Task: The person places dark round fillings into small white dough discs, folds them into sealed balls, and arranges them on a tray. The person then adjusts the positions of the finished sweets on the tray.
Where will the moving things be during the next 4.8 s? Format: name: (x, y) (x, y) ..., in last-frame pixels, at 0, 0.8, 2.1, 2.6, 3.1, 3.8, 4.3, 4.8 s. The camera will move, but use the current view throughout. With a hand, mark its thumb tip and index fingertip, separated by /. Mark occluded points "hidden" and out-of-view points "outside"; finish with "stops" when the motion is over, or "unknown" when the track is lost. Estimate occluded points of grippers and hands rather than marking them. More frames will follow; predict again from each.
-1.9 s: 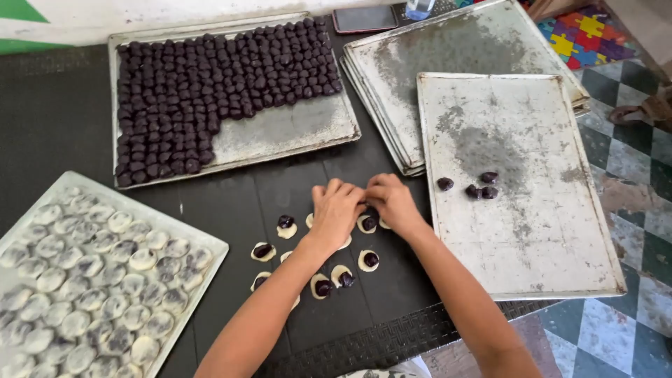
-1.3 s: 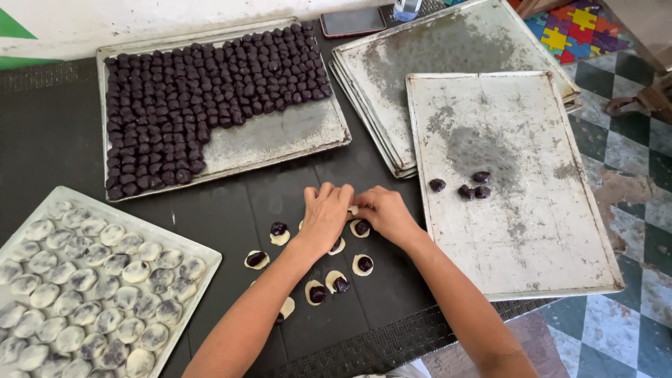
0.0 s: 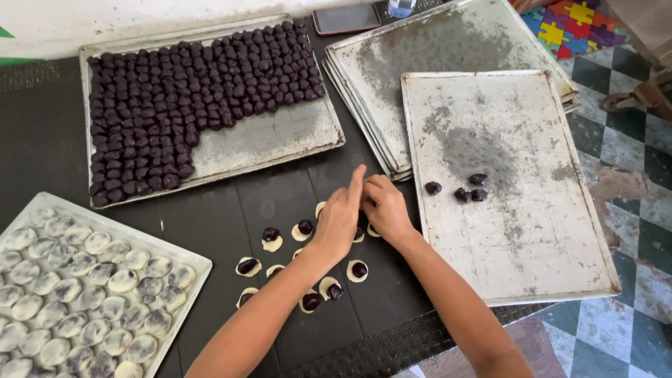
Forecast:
left hand: (353, 204)/(362, 167) (319, 207)/(320, 191) (331, 194)/(330, 188) (332, 195)/(333, 196) (326, 210)/(317, 200) (297, 234)/(292, 220) (293, 239)/(287, 225) (295, 250)/(297, 217)
right hand: (358, 198)/(363, 199) (323, 172)/(325, 142) (321, 201)/(322, 190) (327, 209)/(330, 202) (336, 211)/(336, 200) (290, 186)/(284, 150) (295, 229)/(301, 227) (299, 246)/(304, 237)

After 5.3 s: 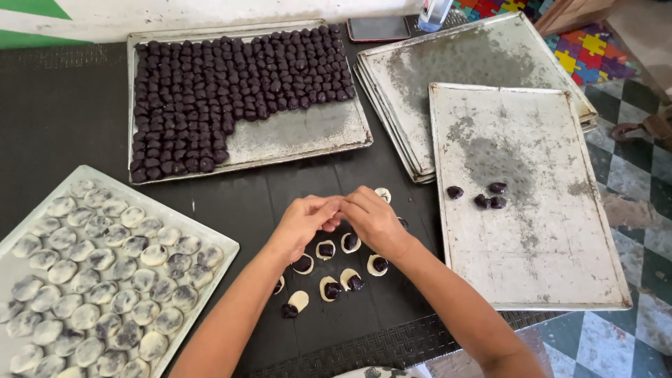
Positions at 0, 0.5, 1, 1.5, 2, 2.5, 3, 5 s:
white dough disc with dark filling: (295, 224) (295, 224) hidden hidden hidden hidden hidden (296, 243)
left hand: (340, 203)/(342, 202) (333, 204)/(341, 191) (329, 222)/(320, 203) (323, 214)/(323, 211) (326, 214)/(323, 216) (330, 219)/(326, 214) (323, 207)/(319, 208) unknown
right hand: (335, 213)/(335, 207) (332, 211)/(337, 205) (333, 222)/(333, 206) (327, 214)/(333, 212) (327, 211)/(332, 209) (330, 211)/(340, 214) (330, 207)/(334, 206) (298, 244)/(298, 238)

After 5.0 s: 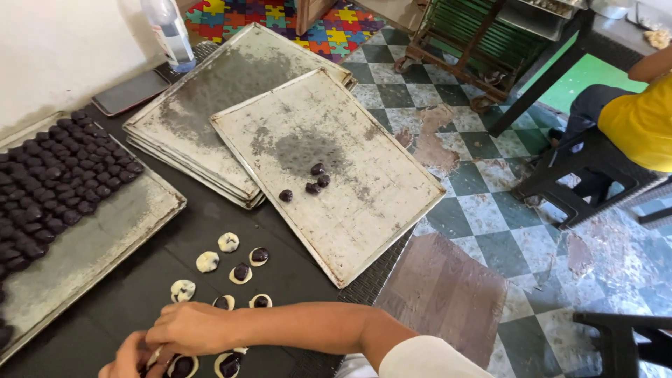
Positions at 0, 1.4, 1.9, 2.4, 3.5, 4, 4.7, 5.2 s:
white dough disc with dark filling: (153, 355) (153, 333) stops
right hand: (160, 352)/(157, 346) (148, 344)/(146, 333) (88, 342)/(83, 333) outside (131, 373)/outside outside/(115, 374) outside outside

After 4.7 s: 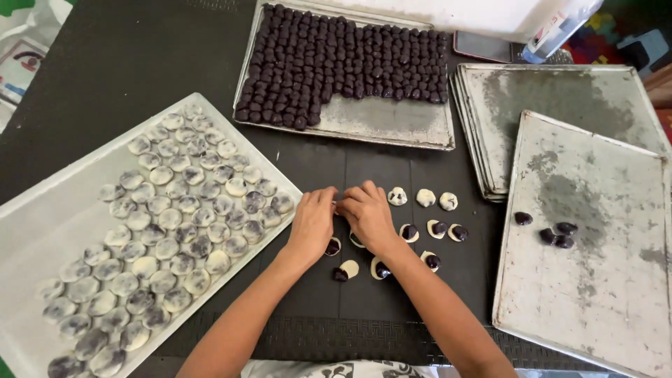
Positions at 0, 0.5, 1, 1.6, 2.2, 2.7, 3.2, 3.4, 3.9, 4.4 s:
white dough disc with dark filling: (332, 247) (332, 247) (332, 247) (333, 244) (318, 253) hidden hidden hidden (317, 245) (319, 246)
left hand: (333, 206)/(335, 194) (340, 210)/(343, 208) (347, 215)/(340, 213) (336, 253)/(330, 246) (328, 254)/(315, 256) unknown
right hand: (339, 208)/(341, 207) (342, 209)/(348, 207) (348, 209)/(350, 211) (332, 214)/(332, 213) (344, 257)/(341, 254) (359, 246)/(355, 238) (335, 256)/(336, 249) (320, 252)/(319, 243) (316, 256)/(327, 250) (319, 247)/(321, 249)

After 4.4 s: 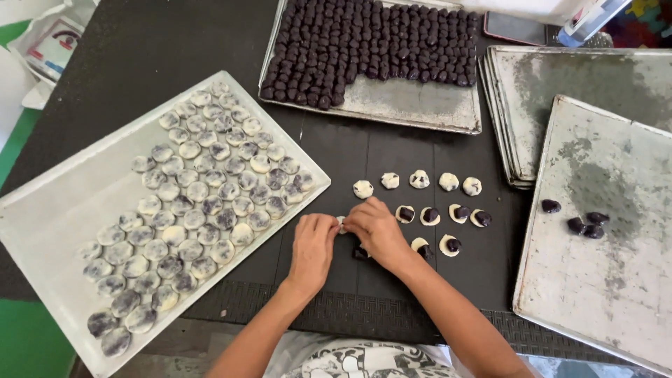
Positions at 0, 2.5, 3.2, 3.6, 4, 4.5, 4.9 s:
left hand: (340, 227)/(337, 228) (354, 257)/(362, 232) (361, 270)/(367, 261) (364, 224)/(368, 214) (393, 226)/(389, 208) (374, 234)/(393, 206) (390, 216)/(392, 214)
right hand: (342, 223)/(344, 225) (378, 269)/(377, 273) (367, 251)/(370, 249) (385, 207)/(380, 194) (388, 211)/(394, 216) (396, 228)/(400, 229) (423, 224)/(421, 214)

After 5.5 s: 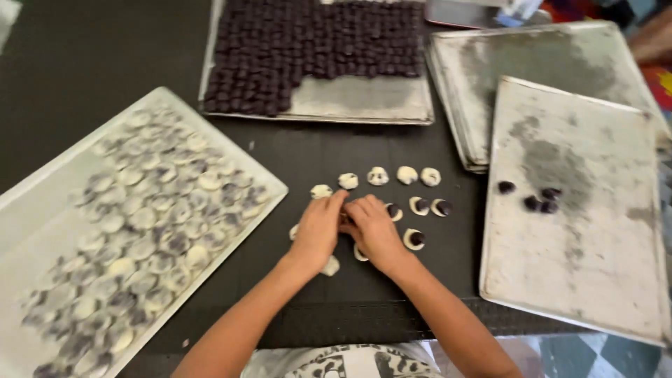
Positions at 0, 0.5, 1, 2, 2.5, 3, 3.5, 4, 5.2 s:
white dough disc with dark filling: (360, 252) (360, 252) (360, 252) (369, 262) (387, 259) (375, 260) (364, 261) (368, 263) hidden
left hand: (340, 211)/(345, 190) (337, 226)/(333, 216) (308, 226)/(301, 197) (364, 269)/(365, 255) (373, 253)/(377, 246) (372, 261)/(379, 261) (359, 269)/(356, 251) (353, 265)/(362, 256) (391, 256)/(389, 253)
right hand: (339, 228)/(344, 212) (337, 227)/(345, 225) (305, 201)/(302, 166) (386, 256)/(385, 258) (412, 268)/(408, 256) (414, 281)/(395, 275) (373, 267)/(371, 251) (365, 247)/(365, 237) (390, 259)/(394, 246)

